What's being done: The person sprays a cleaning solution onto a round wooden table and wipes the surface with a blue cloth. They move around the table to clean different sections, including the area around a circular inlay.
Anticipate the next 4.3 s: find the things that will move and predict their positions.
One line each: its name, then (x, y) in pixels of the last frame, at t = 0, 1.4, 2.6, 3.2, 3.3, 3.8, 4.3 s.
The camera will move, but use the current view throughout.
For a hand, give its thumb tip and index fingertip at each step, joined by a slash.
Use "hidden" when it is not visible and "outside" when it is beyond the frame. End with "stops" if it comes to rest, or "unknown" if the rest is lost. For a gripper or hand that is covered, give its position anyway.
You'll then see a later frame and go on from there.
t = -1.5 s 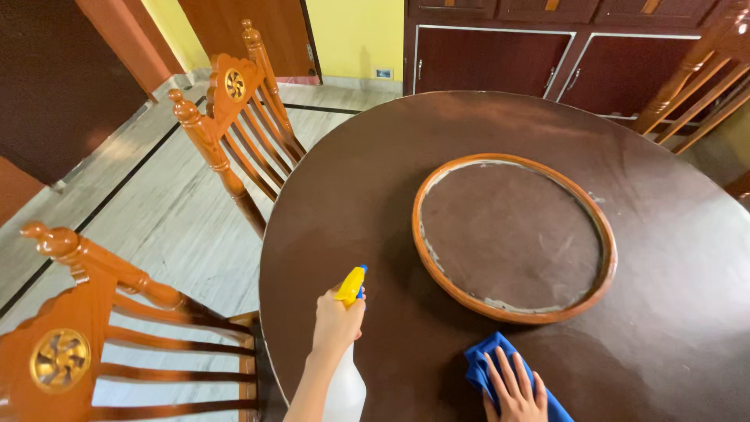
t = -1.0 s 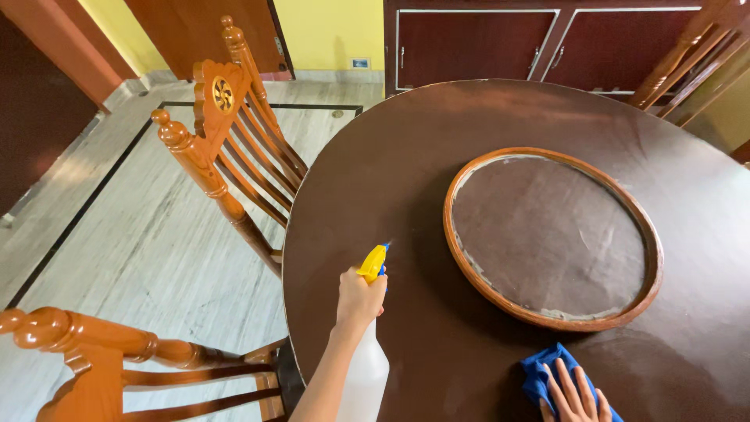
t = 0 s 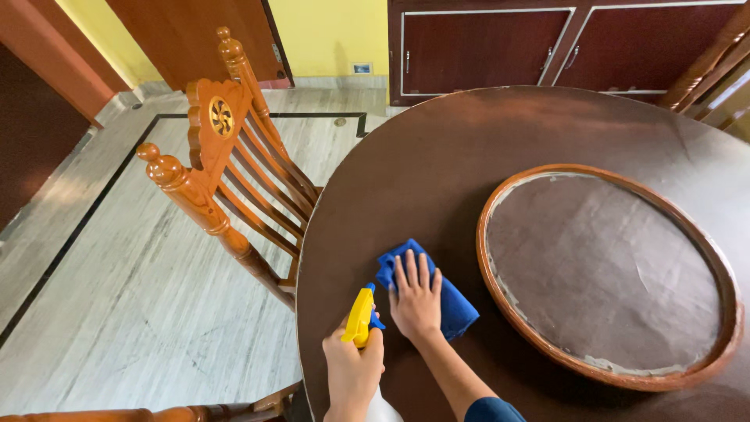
white spray bottle with yellow and blue trigger head: (364, 369) (352, 356) (340, 350) (351, 353) (357, 359) (380, 415) outside
blue cloth: (424, 290) (447, 271) (331, 298) (442, 253) (447, 269) (503, 387) outside
left hand: (374, 329)/(376, 316) (364, 323)/(362, 311) (356, 335)/(351, 312) (362, 333)/(362, 307) (366, 331)/(367, 311) (380, 329)/(377, 323) (383, 339)/(378, 322)
right hand: (391, 288)/(399, 258) (421, 264)/(442, 236) (314, 324)/(303, 288) (422, 250)/(443, 222) (425, 268)/(444, 238) (474, 388)/(487, 344) outside/(514, 393)

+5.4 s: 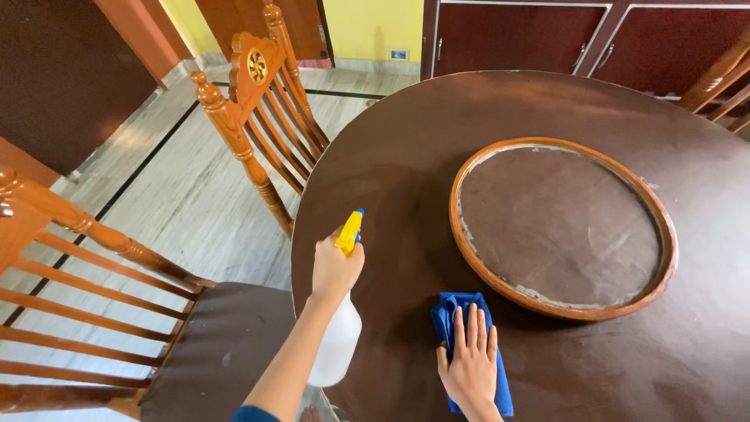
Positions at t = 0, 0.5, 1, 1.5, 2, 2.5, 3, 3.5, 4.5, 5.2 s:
white spray bottle with yellow and blue trigger head: (339, 307) (274, 354) (229, 332) (253, 292) (275, 247) (273, 241) (290, 189) (301, 141) (305, 135) (316, 127)
blue cloth: (470, 349) (462, 331) (336, 310) (341, 289) (385, 226) (342, 238) (348, 222) (429, 201) (353, 183) (381, 177)
left hand: (356, 239)/(355, 230) (300, 337)/(310, 326) (260, 297)/(275, 286) (280, 262)/(293, 252) (292, 225)/(304, 215) (292, 214)/(298, 208) (314, 161)/(327, 153) (323, 122)/(339, 114) (323, 115)/(338, 106) (339, 109)/(355, 102)
right hand: (443, 345)/(462, 307) (440, 321)/(456, 288) (314, 316)/(316, 280) (321, 307)/(315, 269) (366, 224)/(375, 196) (318, 248)/(316, 221) (319, 223)/(327, 201) (419, 188)/(441, 174) (324, 186)/(332, 164) (360, 176)/(375, 152)

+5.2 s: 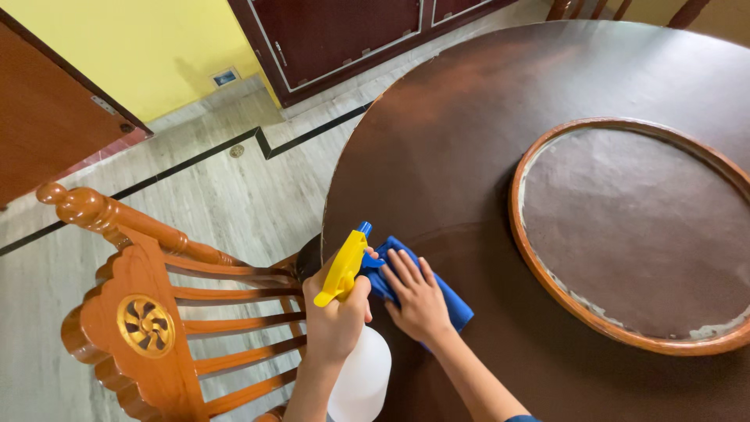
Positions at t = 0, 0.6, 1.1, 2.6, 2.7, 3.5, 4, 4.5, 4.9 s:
white spray bottle with yellow and blue trigger head: (354, 336) (357, 329) (380, 355) (322, 365) (313, 354) (315, 272) (319, 256) (301, 222) (294, 239)
blue cloth: (416, 286) (481, 286) (479, 283) (403, 291) (376, 306) (504, 277) (503, 281) (429, 213) (367, 251)
left hand: (360, 280)/(372, 252) (367, 272)/(382, 246) (386, 296)/(399, 267) (329, 306)/(342, 279) (324, 293)/(337, 270) (361, 210)/(367, 210) (350, 206)/(360, 205) (316, 194)/(330, 181) (312, 197)/(326, 187)
right hand: (387, 300)/(383, 260) (455, 281)/(471, 249) (452, 275)/(470, 243) (373, 301)/(374, 264) (347, 325)/(343, 287) (482, 265)/(508, 236) (480, 262)/(509, 238) (401, 207)/(419, 177) (339, 270)/(336, 228)

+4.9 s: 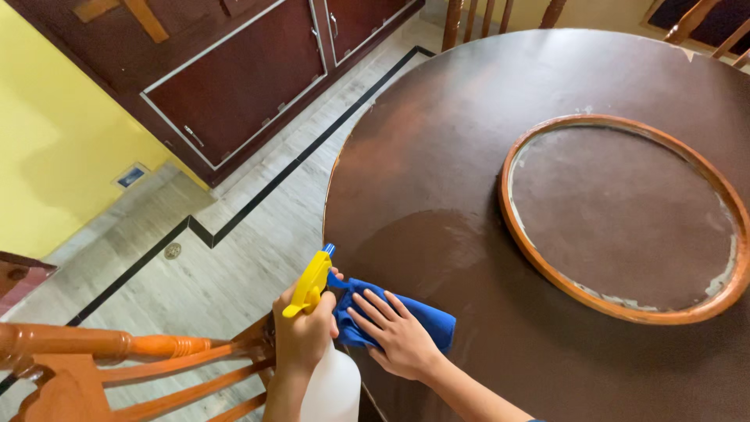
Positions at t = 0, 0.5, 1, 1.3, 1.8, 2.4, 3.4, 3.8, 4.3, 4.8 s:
white spray bottle with yellow and blue trigger head: (325, 349) (321, 364) (312, 364) (314, 340) (300, 314) (273, 304) (368, 270) (363, 233) (357, 228) (356, 226)
blue cloth: (390, 319) (441, 406) (451, 278) (467, 232) (375, 227) (387, 193) (475, 202) (473, 172) (378, 159) (386, 153)
left hand: (327, 295)/(337, 277) (323, 298)/(334, 278) (314, 306)/(327, 285) (314, 300)/(325, 277) (303, 288)/(309, 259) (287, 317)/(290, 280) (378, 235)/(391, 218) (368, 217)/(377, 190) (366, 216)/(370, 195) (364, 215)/(365, 191)
right hand: (369, 352)/(350, 308) outside/(395, 390) (421, 278)/(432, 242) (441, 223)/(463, 196) (347, 245)/(344, 207) (361, 196)/(370, 164) (445, 211)/(473, 189) (441, 176)/(471, 152) (352, 178)/(359, 148) (370, 169)/(380, 142)

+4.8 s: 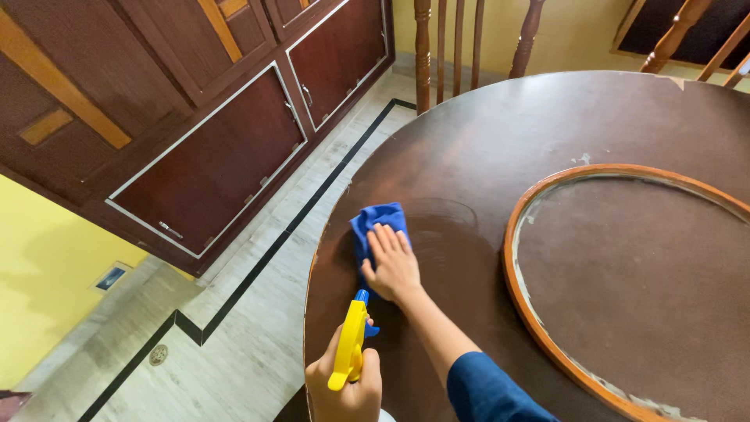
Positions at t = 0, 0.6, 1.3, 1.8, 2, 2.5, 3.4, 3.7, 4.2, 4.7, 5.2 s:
white spray bottle with yellow and blue trigger head: (354, 366) (391, 342) (400, 279) (384, 280) (382, 267) (377, 251) (387, 269) (407, 268) (386, 242) (388, 230) (385, 237)
blue cloth: (381, 243) (470, 270) (475, 283) (470, 229) (447, 207) (357, 202) (503, 206) (513, 206) (523, 163) (464, 145) (365, 186)
left hand: (362, 350)/(360, 317) (412, 273)/(417, 264) (431, 205)/(431, 207) (396, 210)/(402, 201) (394, 208)/(400, 198) (387, 199)/(391, 188) (405, 219)/(408, 205) (431, 218)/(430, 200) (398, 209)/(401, 188) (397, 215)/(401, 188) (393, 213)/(393, 202)
right hand: (364, 262)/(372, 231) (454, 285)/(477, 256) (455, 298)/(484, 267) (447, 238)/(471, 208) (425, 216)/(445, 189) (347, 226)/(345, 202) (482, 211)/(518, 194) (469, 219)/(516, 208) (481, 173)/(518, 155) (440, 164)/(457, 140) (366, 210)/(355, 187)

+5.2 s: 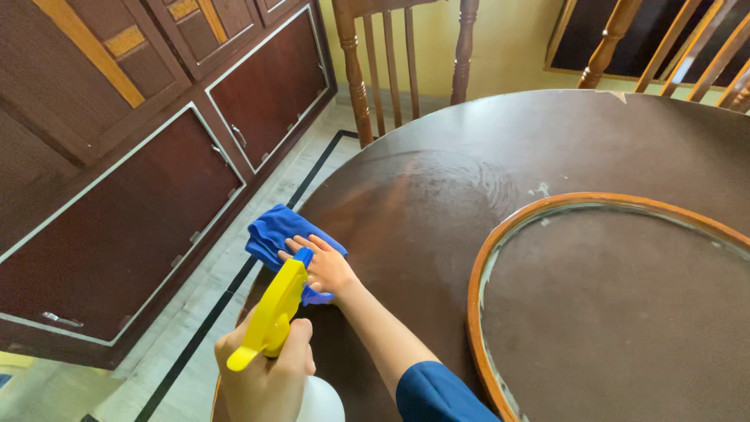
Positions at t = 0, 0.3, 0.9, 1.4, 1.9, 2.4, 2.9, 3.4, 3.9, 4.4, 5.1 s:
white spray bottle with yellow and blue trigger head: (293, 358) (293, 357) (289, 367) outside outside outside hidden hidden hidden hidden hidden
blue cloth: (293, 247) (376, 197) (489, 193) (448, 229) (335, 386) (468, 385) outside outside outside outside outside
left hand: (303, 318)/(303, 297) (306, 326)/(312, 286) (295, 335)/(304, 288) outside/(253, 395) outside outside outside outside outside outside outside
right hand: (297, 276)/(280, 250) (365, 228)/(370, 198) (458, 222)/(482, 194) (422, 273)/(442, 236) outside/(330, 408) outside/(462, 400) outside outside outside outside outside

